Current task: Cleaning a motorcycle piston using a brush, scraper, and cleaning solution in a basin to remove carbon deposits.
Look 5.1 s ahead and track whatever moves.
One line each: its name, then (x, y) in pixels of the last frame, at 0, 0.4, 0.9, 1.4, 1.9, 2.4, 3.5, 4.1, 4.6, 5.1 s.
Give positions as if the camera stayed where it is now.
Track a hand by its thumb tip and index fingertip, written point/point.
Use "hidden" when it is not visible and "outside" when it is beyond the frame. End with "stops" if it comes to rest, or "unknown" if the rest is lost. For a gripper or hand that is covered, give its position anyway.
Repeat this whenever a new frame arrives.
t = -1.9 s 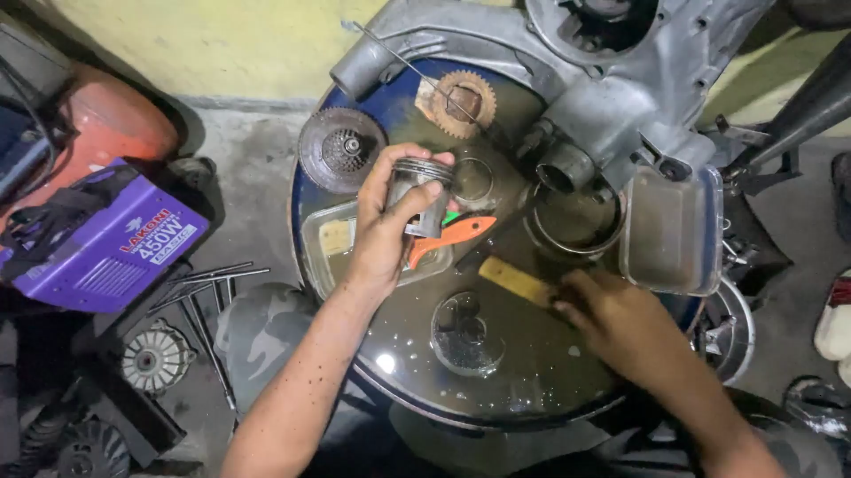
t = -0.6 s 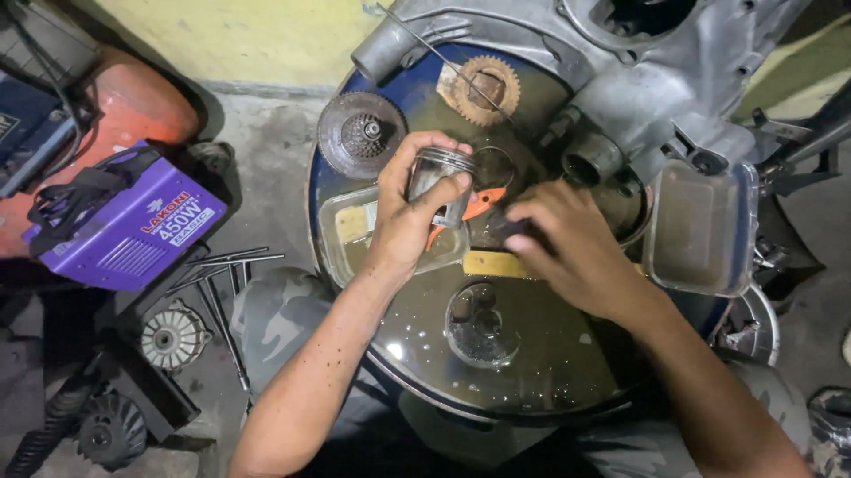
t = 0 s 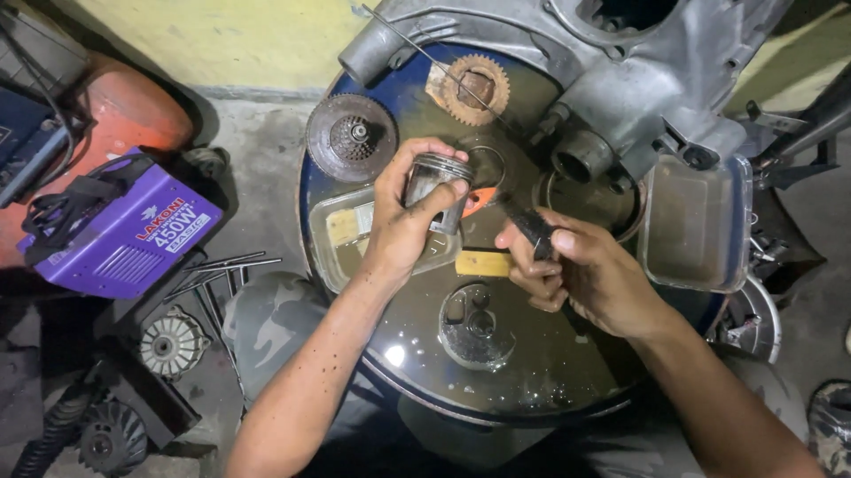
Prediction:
metal piston: (437, 191) (439, 193) (441, 194) (441, 195) (438, 194) (438, 192) (476, 211) (473, 215) (477, 228) (471, 235)
wooden-handled wire brush: (532, 266) (532, 266) (532, 266) (532, 266) (532, 266) (532, 266) (540, 231) (549, 214) (552, 225) (535, 235)
small black brush: (543, 246) (554, 259) (561, 255) (535, 237) hidden hidden hidden hidden hidden hidden
left hand: (461, 182)/(450, 150) (463, 185)/(454, 152) (464, 185)/(453, 152) (469, 188)/(457, 155) (466, 189)/(454, 154) (476, 198)/(452, 148) (457, 219)/(476, 160) (508, 238)/(478, 155) (500, 247)/(481, 188) (502, 247)/(487, 181)
right hand: (559, 236)/(535, 271) (572, 242)/(562, 281) (587, 245)/(579, 289) (535, 228)/(540, 262) (524, 218)/(531, 253) (531, 277)/(518, 250) (537, 240)/(542, 188) (527, 221)/(526, 199) (532, 222)/(518, 195) (525, 233)/(530, 233)

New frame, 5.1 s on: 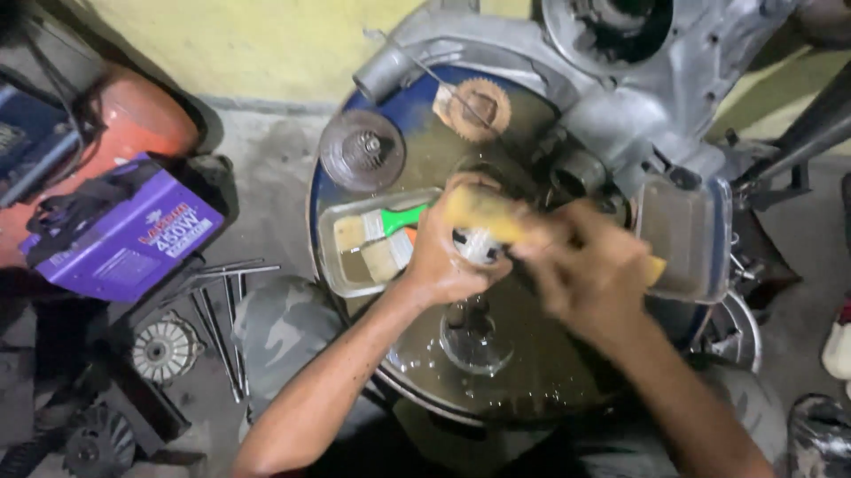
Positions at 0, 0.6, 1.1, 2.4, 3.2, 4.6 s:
metal piston: (479, 239) (486, 222) (505, 248) (507, 260) (503, 243) (501, 257)
wooden-handled wire brush: (548, 235) (580, 240) (581, 237) (592, 241) (543, 271) (589, 245)
left hand: (507, 252)/(497, 189) (527, 255)/(487, 183) (522, 292)/(499, 205) (528, 304)/(516, 222) (531, 275)/(507, 202) (526, 294)/(512, 210)
right hand: (530, 239)/(534, 240) (607, 177)/(594, 208) (600, 179)/(612, 226) (593, 186)/(624, 227) (595, 180)/(608, 218) (599, 202)/(608, 224)

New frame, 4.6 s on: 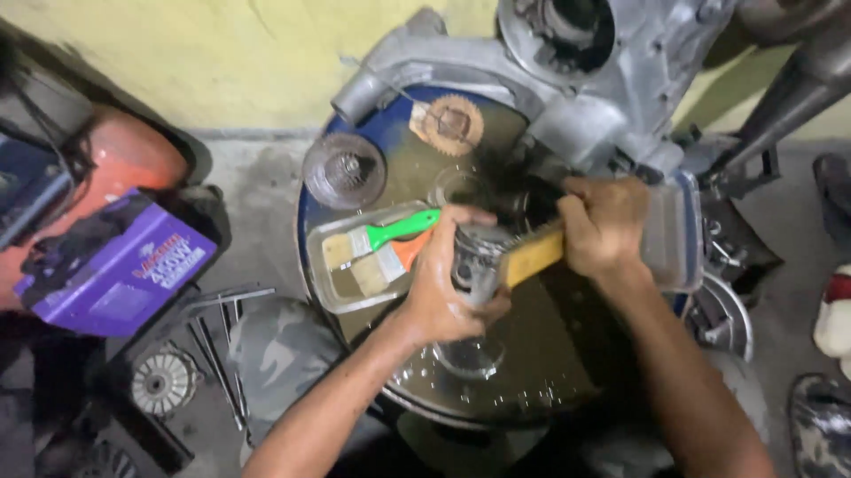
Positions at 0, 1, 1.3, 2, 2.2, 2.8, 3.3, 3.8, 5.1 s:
metal piston: (479, 262) (475, 257) (488, 256) (477, 253) (476, 261) (485, 257) (471, 237) (458, 232) (466, 246)
wooden-handled wire brush: (558, 243) (555, 240) (527, 280) (544, 250) (561, 246) (532, 271) (584, 222) (569, 303) (551, 235)
left hand: (506, 295)/(484, 216) (503, 293)/(479, 215) (520, 288)/(489, 217) (505, 286)/(473, 202) (510, 298)/(480, 216) (513, 303)/(487, 216) (498, 272)/(470, 194) (463, 223)/(463, 190) (445, 198)/(479, 220)
right hand: (568, 201)/(579, 221) (571, 197)/(581, 228) (581, 217)/(577, 239) (559, 216)/(559, 220) (540, 238)/(536, 262) (577, 216)/(576, 239) (602, 183)/(610, 212) (564, 317)/(550, 285) (538, 257)/(549, 225)

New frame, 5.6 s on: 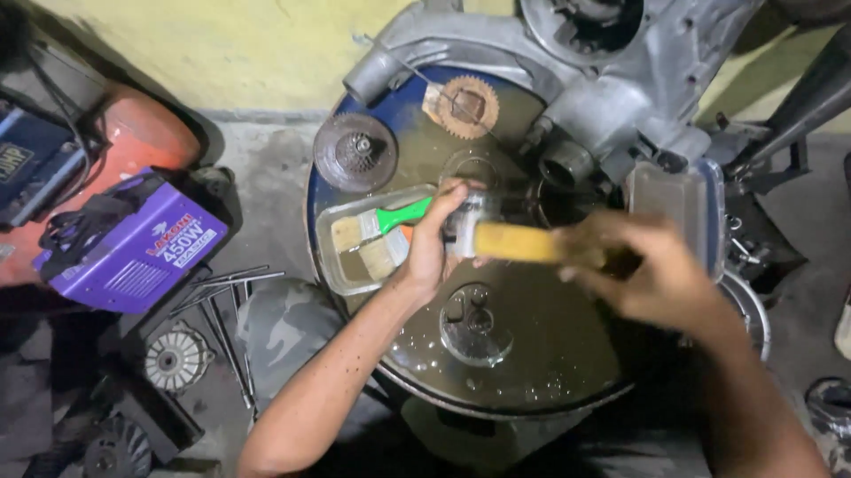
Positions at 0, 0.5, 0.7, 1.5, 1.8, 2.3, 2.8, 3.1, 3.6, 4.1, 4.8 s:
metal piston: (467, 223) (442, 200) (454, 205) (453, 218) (428, 254) (396, 272) (451, 267) (458, 262) (440, 243) (475, 235) (502, 243)
wooden-handled wire brush: (565, 248) (575, 270) (543, 276) (542, 261) (547, 267) (547, 265) (547, 266) (546, 269) (547, 267) (563, 283) (583, 246)
left hand: (464, 189)/(482, 191) (465, 198)/(450, 161) (488, 217)/(462, 166) (486, 227)/(463, 185) (457, 273)/(437, 220) (429, 297)/(410, 252) (481, 289)/(466, 252) (490, 277)/(473, 237) (466, 253)/(444, 208) (508, 247)/(486, 197) (537, 261)/(524, 188)
right hand: (566, 278)/(560, 246) (569, 292)/(559, 257) (545, 304)/(534, 266) (548, 280)/(542, 239) (553, 288)/(545, 240) (543, 285)/(546, 253) (548, 292)/(545, 254) (552, 292)/(546, 248) (543, 289)/(545, 247) (557, 293)/(550, 260) (540, 261)/(554, 223)

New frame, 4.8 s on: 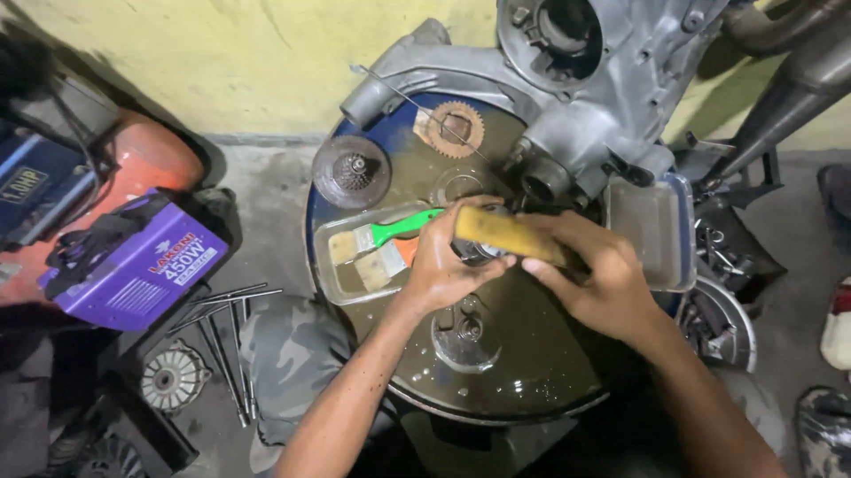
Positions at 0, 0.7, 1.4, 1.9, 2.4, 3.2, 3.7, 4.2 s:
metal piston: (481, 247) (466, 222) (494, 259) (498, 257) (504, 268) (488, 256) (466, 230) (451, 227)
wooden-handled wire brush: (552, 247) (564, 230) (584, 248) (575, 254) (584, 242) (555, 275) (557, 296) (515, 305)
left hand: (514, 264)/(500, 196) (440, 198)/(467, 186) (504, 286)/(502, 234) (506, 290)/(504, 232) (492, 286)/(509, 247) (489, 277)/(487, 221) (508, 248)/(463, 197) (425, 195)/(445, 201)
right hand: (514, 262)/(526, 226) (545, 239)/(554, 201) (577, 261)/(584, 232) (570, 269)/(573, 241) (583, 253)/(586, 230) (555, 255)/(533, 277) (540, 282)/(533, 251) (537, 253)/(548, 248)

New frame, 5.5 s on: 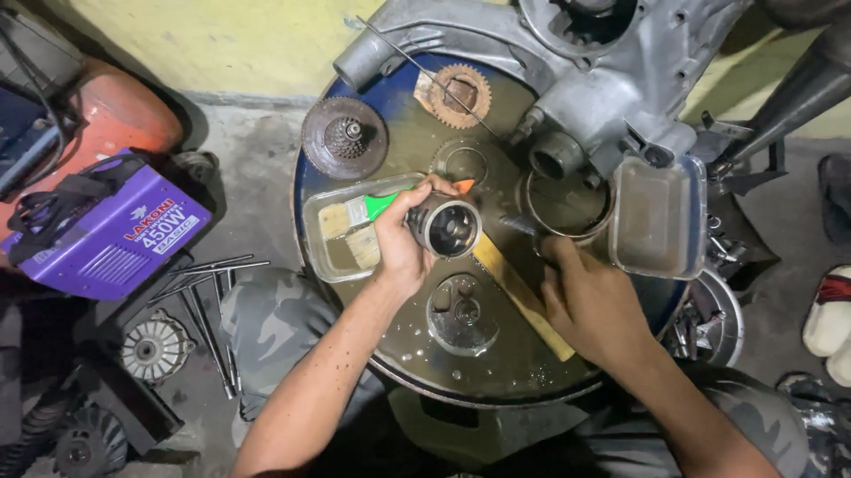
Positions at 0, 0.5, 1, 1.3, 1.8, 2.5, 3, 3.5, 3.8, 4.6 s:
metal piston: (445, 226) (451, 224) (457, 194) (482, 213) (470, 204) (429, 193) (414, 197) (440, 194) (452, 202) (445, 201)
small black brush: (539, 244) (535, 240) (590, 250) (529, 235) (510, 228) (534, 227) (539, 232) (510, 236) (497, 243) (503, 233)
left hand: (424, 189)/(449, 194) (434, 189)/(466, 193) (440, 159)/(466, 165) (466, 175)/(489, 186) (454, 164)/(478, 179) (409, 156)/(437, 159) (389, 147)/(443, 164) (400, 145)/(465, 168) (437, 167)/(469, 173) (432, 167)/(462, 167)
right hand: (550, 279)/(549, 255) (556, 273)/(536, 230) (593, 247)/(587, 233) (494, 258)/(526, 214) (538, 248)/(516, 228) (562, 233)/(557, 225) (563, 251)/(547, 230) (552, 263)/(547, 253) (548, 309)/(512, 245) (536, 260)/(528, 244)

